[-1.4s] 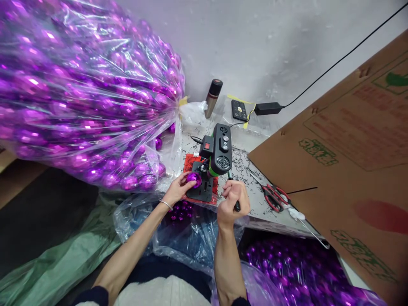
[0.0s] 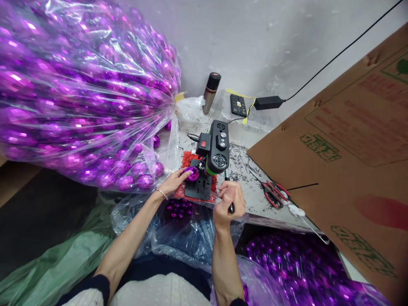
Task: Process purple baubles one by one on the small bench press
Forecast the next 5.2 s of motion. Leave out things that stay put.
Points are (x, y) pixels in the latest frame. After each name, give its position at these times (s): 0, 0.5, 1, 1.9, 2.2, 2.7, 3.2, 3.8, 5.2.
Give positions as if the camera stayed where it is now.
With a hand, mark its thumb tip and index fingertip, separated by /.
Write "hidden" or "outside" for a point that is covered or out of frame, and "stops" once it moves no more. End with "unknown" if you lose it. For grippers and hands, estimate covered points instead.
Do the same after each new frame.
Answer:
purple bauble: (192, 174) (199, 179) (202, 178) (202, 180) (202, 179) (201, 180) (202, 198) hidden hidden
purple bauble: hidden hidden hidden hidden hidden hidden hidden (162, 142) (201, 179)
black-handled press lever: (230, 201) (230, 201) (230, 201) (222, 204) (222, 203) (217, 204) (229, 203) stops
left hand: (193, 171)/(195, 171) (202, 183)/(199, 173) (206, 183)/(204, 171) (205, 184)/(202, 172) (205, 184)/(202, 172) (205, 184)/(202, 173) (198, 201)/(197, 184) (168, 147)/(160, 137) (205, 187)/(201, 173)
right hand: (229, 188)/(217, 199) (227, 189)/(216, 199) (228, 189)/(216, 198) (222, 198)/(211, 202) (223, 198)/(211, 203) (219, 200)/(209, 203) (229, 191)/(216, 201) (225, 192)/(214, 202) (225, 191)/(215, 200)

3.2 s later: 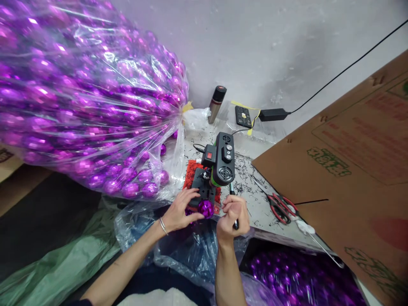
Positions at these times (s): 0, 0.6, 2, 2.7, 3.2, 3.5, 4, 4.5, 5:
purple bauble: hidden (168, 149) (205, 188) (206, 189) (206, 189) (206, 189) (202, 202) hidden hidden
purple bauble: hidden hidden hidden hidden hidden hidden hidden (160, 161) (182, 174)
left hand: (202, 211)/(201, 193) (173, 154)/(166, 144) (209, 196)/(205, 181) (212, 196)/(207, 182) (212, 196)/(207, 183) (212, 196)/(207, 182) (203, 208)/(201, 188) (164, 166)/(160, 162) (180, 172)/(184, 165)
right hand: (234, 203)/(221, 213) (230, 205)/(219, 214) (231, 204)/(220, 212) (228, 210)/(216, 214) (227, 212)/(215, 214) (227, 212)/(214, 215) (238, 200)/(224, 211) (232, 204)/(220, 214) (234, 200)/(223, 212)

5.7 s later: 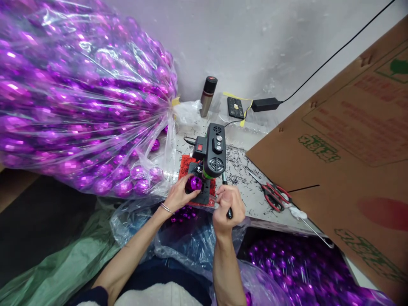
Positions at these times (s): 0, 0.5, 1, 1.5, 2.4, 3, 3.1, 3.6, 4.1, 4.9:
purple bauble: (194, 184) (201, 182) (201, 183) (201, 183) (194, 196) hidden hidden hidden hidden hidden
purple bauble: hidden hidden hidden hidden hidden hidden hidden (182, 175) (189, 178) (200, 184)
left hand: (198, 190)/(194, 176) (204, 190)/(202, 173) (204, 191)/(201, 176) (205, 192)/(201, 176) (197, 207)/(195, 185) (161, 148)/(158, 142) (163, 147)/(158, 139) (178, 173)/(184, 174) (193, 181)/(187, 170) (204, 189)/(200, 176)
right hand: (225, 194)/(215, 205) (225, 194)/(215, 204) (221, 202)/(209, 206) (221, 204)/(209, 206) (228, 192)/(216, 203) (222, 195)/(211, 206) stops

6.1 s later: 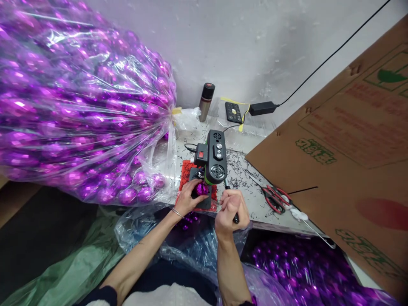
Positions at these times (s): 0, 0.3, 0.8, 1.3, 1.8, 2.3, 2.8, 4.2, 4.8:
purple bauble: (203, 189) (200, 215) hidden hidden hidden hidden hidden hidden hidden
purple bauble: hidden hidden hidden hidden (158, 145) (181, 183) (195, 187) (202, 188) (201, 188)
black-handled press lever: (234, 211) (230, 212) (229, 212) (228, 211) (227, 212) (231, 210) (230, 212) (223, 214) (224, 212)
left hand: (206, 194)/(202, 181) (204, 227)/(202, 205) (158, 156)/(159, 149) (158, 148)/(165, 140) (164, 145)/(159, 138) (179, 177)/(182, 169) (199, 191)/(192, 177) (205, 195)/(201, 180) (205, 194)/(201, 179)
right hand: (232, 197)/(220, 210) (230, 201)/(218, 212) (228, 201)/(216, 213) (227, 202)/(216, 212) (226, 202)/(215, 212) (230, 198)/(218, 209) (228, 200)/(217, 209) (222, 209)/(212, 213) (224, 205)/(214, 213)

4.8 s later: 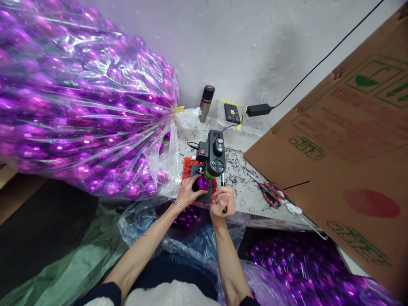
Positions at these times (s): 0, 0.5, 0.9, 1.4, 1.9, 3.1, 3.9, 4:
purple bauble: (203, 183) (201, 203) hidden hidden hidden hidden hidden hidden
purple bauble: hidden hidden (165, 172) (169, 180) (176, 172) (202, 184) stops
left hand: (206, 190)/(202, 176) (172, 174)/(177, 168) (165, 178)/(165, 168) (170, 176)/(173, 166) (180, 174)/(176, 165) (206, 191)/(201, 177) stops

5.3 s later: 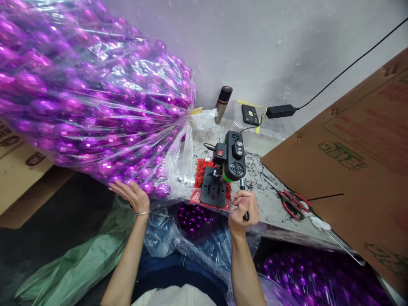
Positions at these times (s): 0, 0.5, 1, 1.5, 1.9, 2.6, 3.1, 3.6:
purple bauble: hidden (186, 173) (186, 173) (201, 177) (211, 184) (216, 185) stops
large clear bag of purple baubles: (98, 102) (102, 94) (130, 103) stops
left hand: (135, 180)/(114, 176) (152, 162)/(137, 155) (188, 178)/(188, 170) (199, 174)/(199, 170) (214, 189)/(207, 176) (219, 193)/(214, 179) stops
right hand: (243, 198)/(233, 205) (244, 198)/(231, 206) (243, 199)/(231, 207) (248, 196)/(235, 204) (248, 195)/(236, 204) (241, 204)/(228, 206) (240, 206)/(228, 207) (245, 199)/(232, 206)

